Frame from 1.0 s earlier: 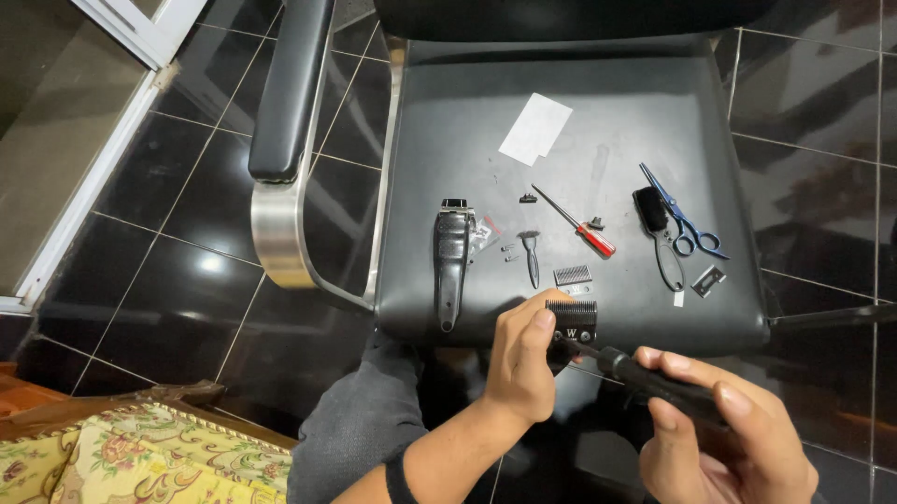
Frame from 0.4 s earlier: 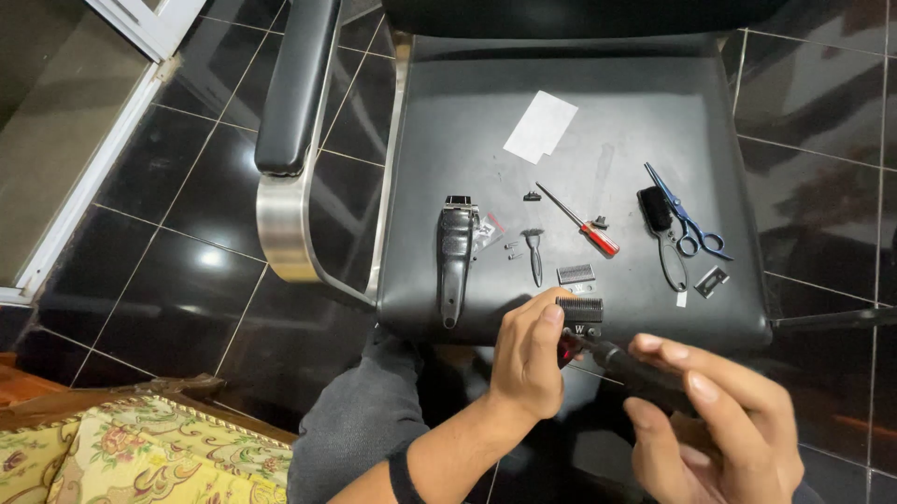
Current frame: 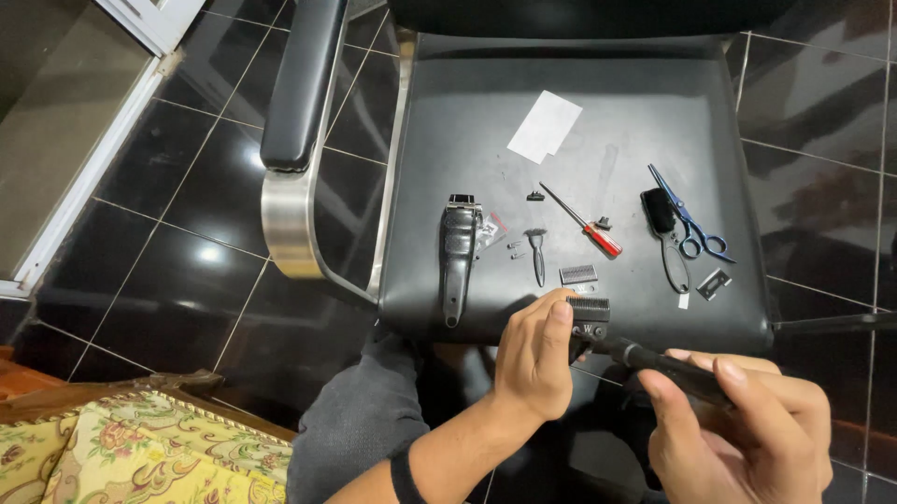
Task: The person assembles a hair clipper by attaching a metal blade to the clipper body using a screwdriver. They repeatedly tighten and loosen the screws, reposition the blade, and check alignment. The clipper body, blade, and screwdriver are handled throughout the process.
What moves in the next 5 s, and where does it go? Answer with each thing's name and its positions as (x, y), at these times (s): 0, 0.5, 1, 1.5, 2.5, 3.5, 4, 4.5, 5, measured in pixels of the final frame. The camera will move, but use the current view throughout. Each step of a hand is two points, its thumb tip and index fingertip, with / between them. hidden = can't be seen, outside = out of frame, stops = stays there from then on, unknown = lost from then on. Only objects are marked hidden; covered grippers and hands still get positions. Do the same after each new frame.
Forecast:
hair clipper with black blade: (584, 323) (585, 321) (580, 315) (583, 321) (575, 332) (562, 339) (574, 351) (562, 344) (570, 358)
black-handled screwdriver: (673, 371) (674, 367) (654, 345) (652, 349) (643, 365) hidden hidden hidden (652, 384)
left hand: (558, 302)/(583, 326) (561, 304)/(580, 315) (552, 294)/(575, 318) (554, 296)/(585, 324) (583, 320)/(582, 331) (575, 334)/(568, 318) (591, 350)/(579, 331) (568, 335)/(565, 334) (582, 353)/(568, 342)
right hand: (647, 371)/(726, 357) (652, 365)/(728, 343) (650, 352)/(693, 332) (673, 360)/(716, 334) (597, 356)/(608, 339) (544, 384)/(547, 341) (551, 389)/(558, 368) (544, 394)/(551, 355) (580, 387)/(622, 335)

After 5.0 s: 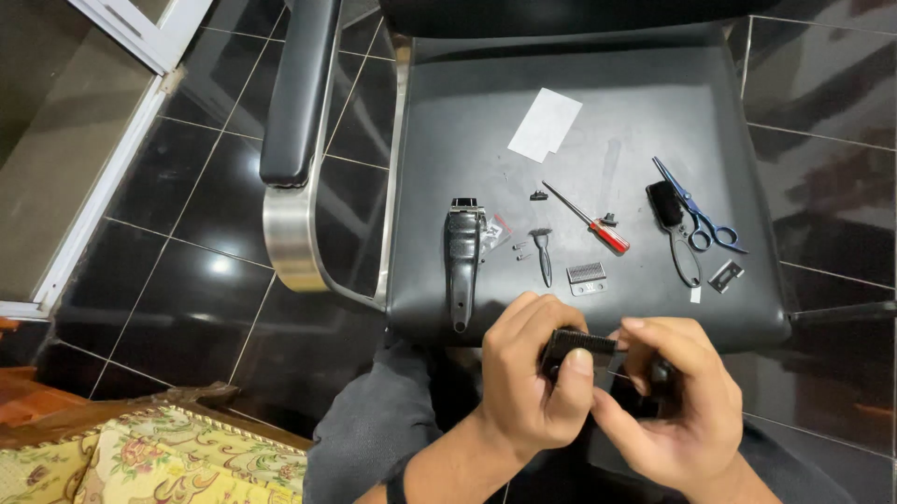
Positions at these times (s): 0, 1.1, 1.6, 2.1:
black-handled screwdriver: (662, 378) (663, 410) stops

